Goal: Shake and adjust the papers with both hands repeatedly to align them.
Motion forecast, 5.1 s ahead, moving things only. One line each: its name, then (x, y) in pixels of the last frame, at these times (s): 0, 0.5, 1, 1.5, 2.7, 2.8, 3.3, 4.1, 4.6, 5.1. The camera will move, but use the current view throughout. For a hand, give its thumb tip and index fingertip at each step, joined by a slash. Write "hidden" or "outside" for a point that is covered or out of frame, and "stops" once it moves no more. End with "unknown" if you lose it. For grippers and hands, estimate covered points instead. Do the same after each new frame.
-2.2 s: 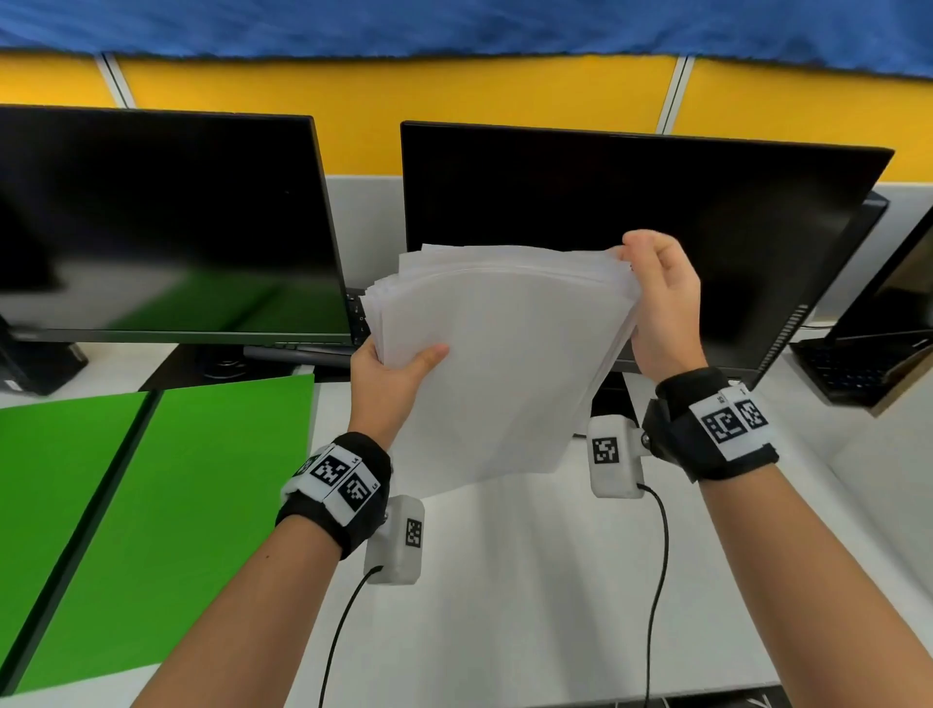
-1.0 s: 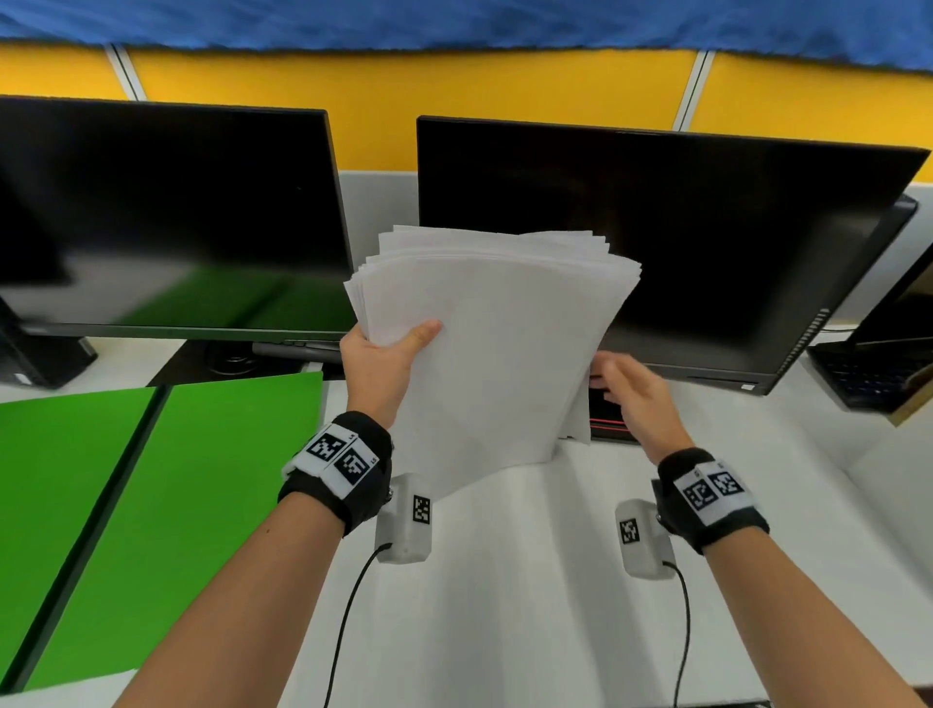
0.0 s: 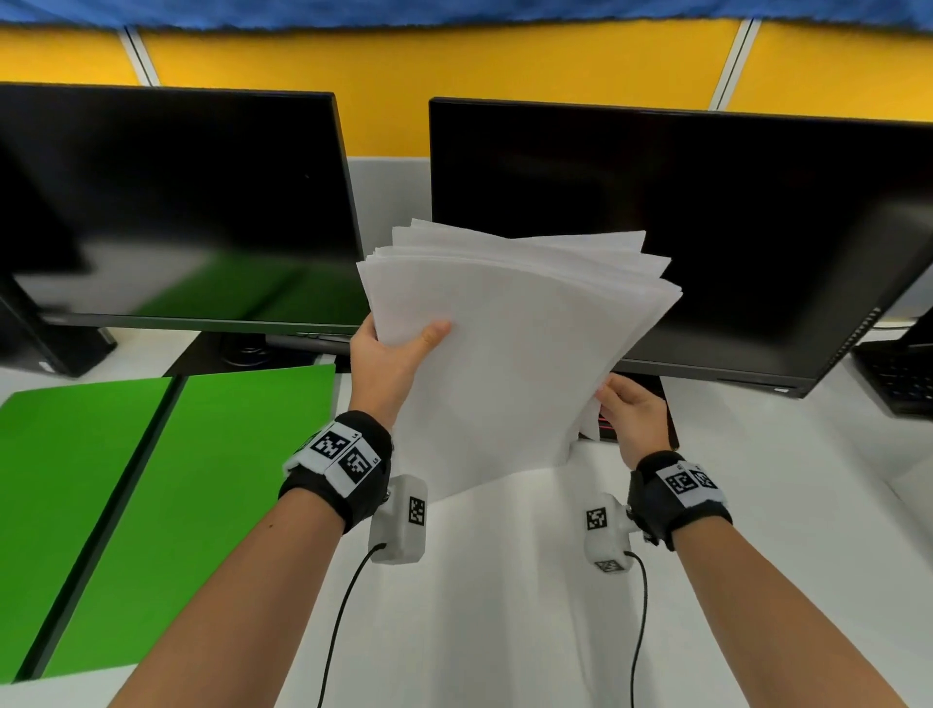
stack of white paper sheets: (499, 358) (496, 355) (490, 360) (506, 346) (482, 310) (493, 317) (561, 350) (542, 403) stops
left hand: (443, 318)/(418, 301) (439, 323)/(422, 303) (431, 324)/(411, 308) (447, 321)/(424, 300) (375, 331)/(374, 340) (391, 347)/(386, 338) (416, 396)/(413, 359) (424, 372)/(412, 360) (433, 375)/(404, 359) (432, 375)/(424, 363)
right hand: (592, 390)/(582, 381) (574, 414)/(567, 400) (585, 449)/(574, 356) (582, 318)/(601, 288) (591, 409)/(593, 383) (603, 396)/(612, 379) (674, 389)/(689, 373) (656, 392)/(666, 381) (690, 362)/(698, 364) (634, 405)/(648, 390)

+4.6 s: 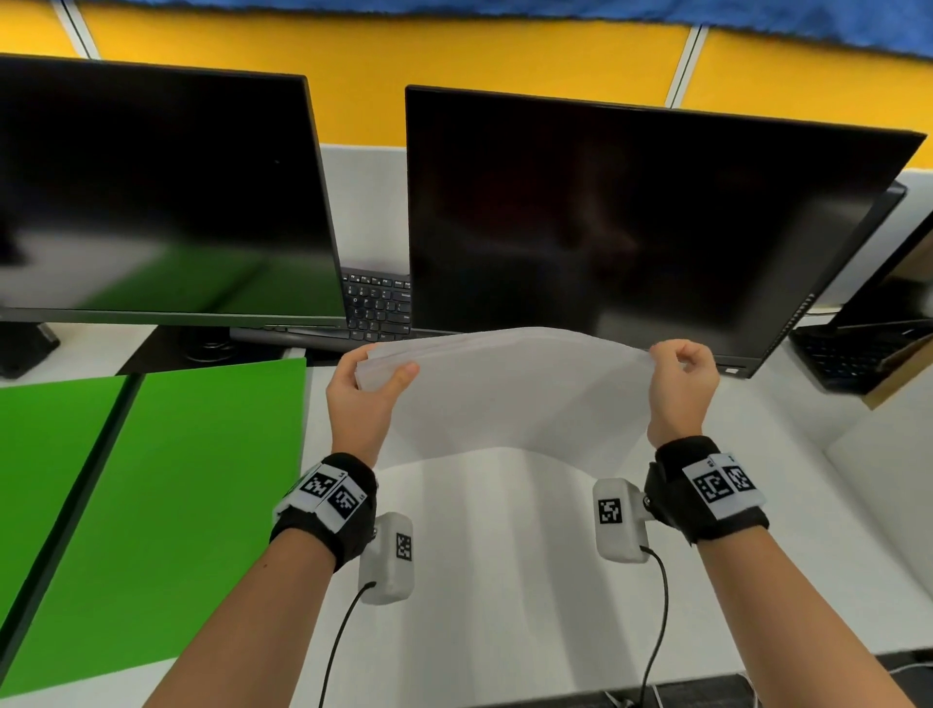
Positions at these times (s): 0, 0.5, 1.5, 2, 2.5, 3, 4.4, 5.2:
left hand: (413, 362)/(384, 346) (411, 363)/(403, 351) (396, 334)/(390, 346) (373, 332)/(363, 318) (383, 322)/(341, 308) (409, 366)/(387, 345) (418, 389)/(413, 382) (398, 327)/(390, 343)
right hand: (655, 344)/(663, 344) (605, 386)/(616, 372) (589, 395)/(606, 383) (594, 394)/(608, 375) (595, 385)/(606, 373) (611, 376)/(625, 364) (596, 394)/(608, 380) (607, 395)/(625, 379)

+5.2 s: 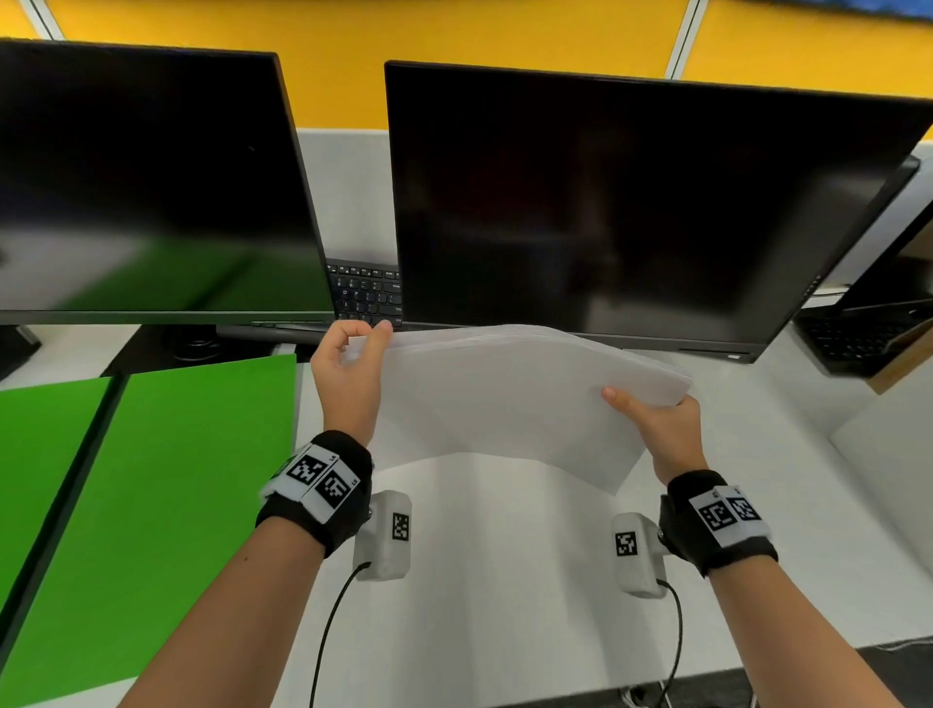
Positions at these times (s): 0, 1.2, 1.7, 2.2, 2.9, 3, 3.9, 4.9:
stack of white paper sheets: (518, 396) (512, 386) (515, 381) (511, 386) (498, 386) (483, 385) (490, 350) (486, 355)
left hand: (385, 323)/(377, 340) (400, 367)/(372, 349) (414, 363)/(366, 325) (413, 384)/(393, 364) (405, 379)/(397, 375) (408, 361)/(402, 352) (403, 285)/(386, 263) (420, 315)/(383, 289)
right hand: (607, 388)/(625, 371) (598, 387)/(617, 366) (605, 366)/(621, 355) (593, 379)/(610, 366) (601, 357)/(662, 324) (557, 330)/(627, 258) (563, 319)/(579, 290) (577, 302)/(583, 287)

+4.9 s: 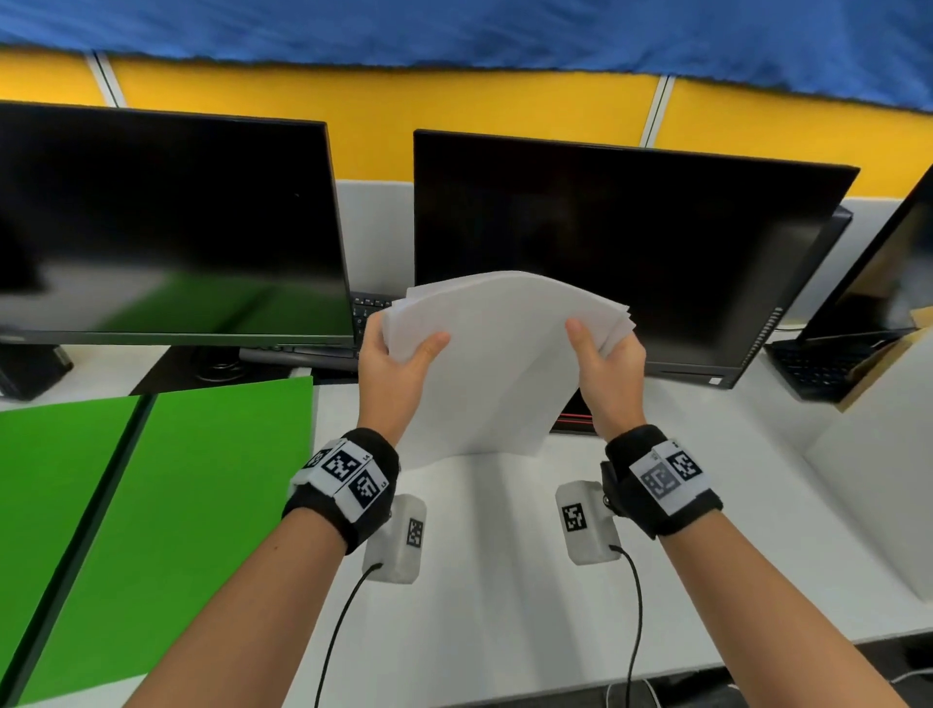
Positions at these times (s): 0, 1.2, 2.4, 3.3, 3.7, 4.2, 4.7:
stack of white paper sheets: (496, 365) (487, 354) (483, 360) (481, 400) (478, 387) (477, 378) (481, 376)
left hand: (441, 330)/(412, 307) (396, 268)/(389, 260) (431, 341)/(420, 327) (435, 303)/(450, 299) (420, 286)/(424, 267) (435, 381)/(421, 373) (436, 396)/(418, 380)
right hand: (572, 321)/(577, 310) (539, 312)/(566, 284) (531, 341)/(543, 325) (576, 281)/(583, 276) (523, 353)/(533, 334) (515, 382)/(528, 362) (509, 425)/(519, 396)

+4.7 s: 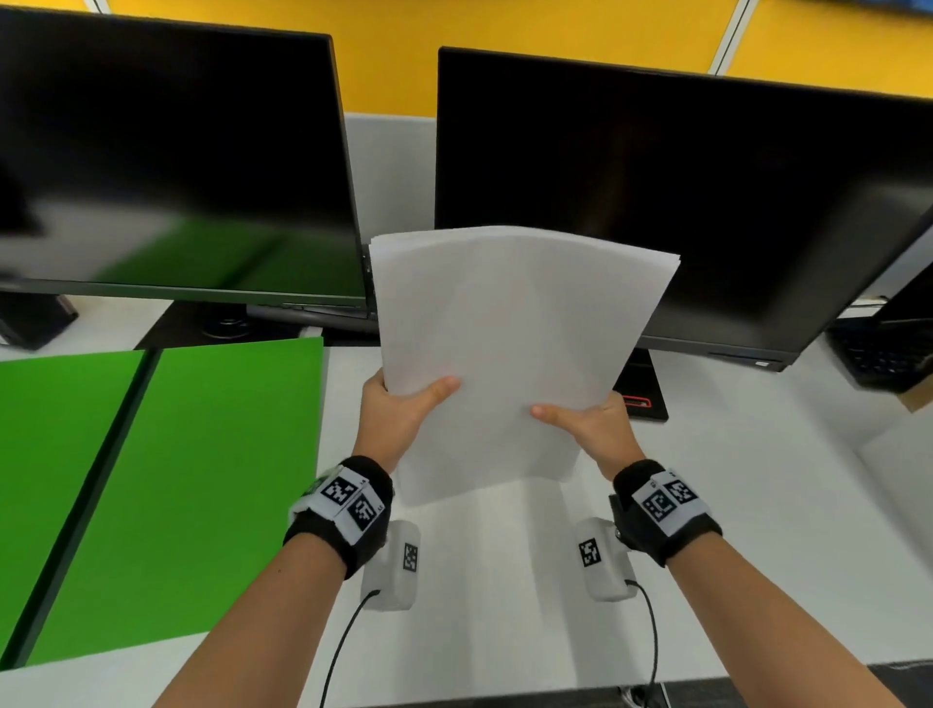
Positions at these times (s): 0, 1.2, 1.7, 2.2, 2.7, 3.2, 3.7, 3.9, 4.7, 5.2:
stack of white paper sheets: (506, 355) (500, 353) (495, 333) (489, 339) (434, 229) (520, 333) (505, 415) (505, 396) (509, 408) (506, 411)
left hand: (453, 375)/(434, 357) (412, 383)/(415, 371) (418, 381)/(416, 362) (422, 372)/(415, 365) (409, 317)/(415, 324) (374, 371)/(358, 337) (407, 405)/(391, 387) (405, 385)/(391, 375) (416, 385)/(402, 372) (411, 382)/(399, 355)
right hand: (533, 409)/(547, 378) (543, 386)/(560, 369) (538, 374)/(554, 359) (527, 410)/(540, 391) (531, 367)/(530, 348) (616, 387)/(631, 364) (595, 435)/(613, 406) (597, 400)/(613, 385) (659, 373)/(641, 373) (671, 369)/(662, 365)

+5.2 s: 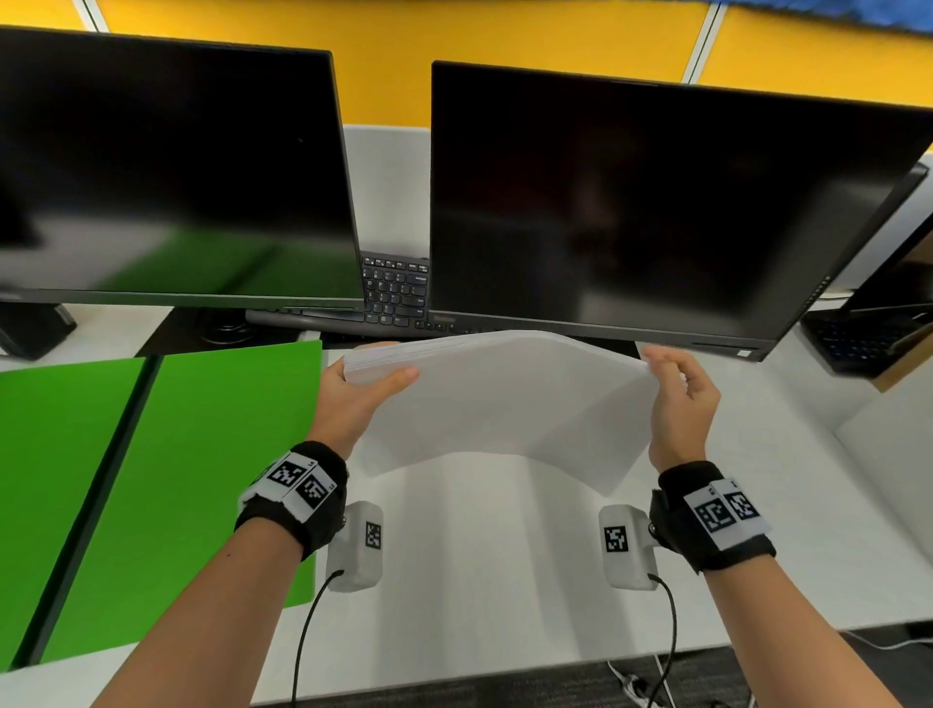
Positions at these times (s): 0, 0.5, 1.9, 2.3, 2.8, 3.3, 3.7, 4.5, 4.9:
stack of white paper sheets: (503, 399) (506, 402) (506, 402) (506, 404) (475, 362) (440, 344) (465, 337) (456, 350) (448, 349)
left hand: (412, 375)/(400, 349) (412, 371)/(396, 345) (423, 399)/(402, 380) (428, 408)/(388, 392) (424, 342)/(413, 323) (334, 322)/(329, 314) (383, 297)/(379, 284) (404, 303)/(397, 290) (403, 248)/(417, 222)
right hand: (656, 355)/(647, 350) (655, 358)/(648, 353) (587, 413)/(601, 384) (586, 421)/(602, 394) (536, 335)/(605, 231) (499, 300)/(509, 279) (533, 313)/(546, 292) (514, 318)/(529, 302) (529, 251)/(529, 248)

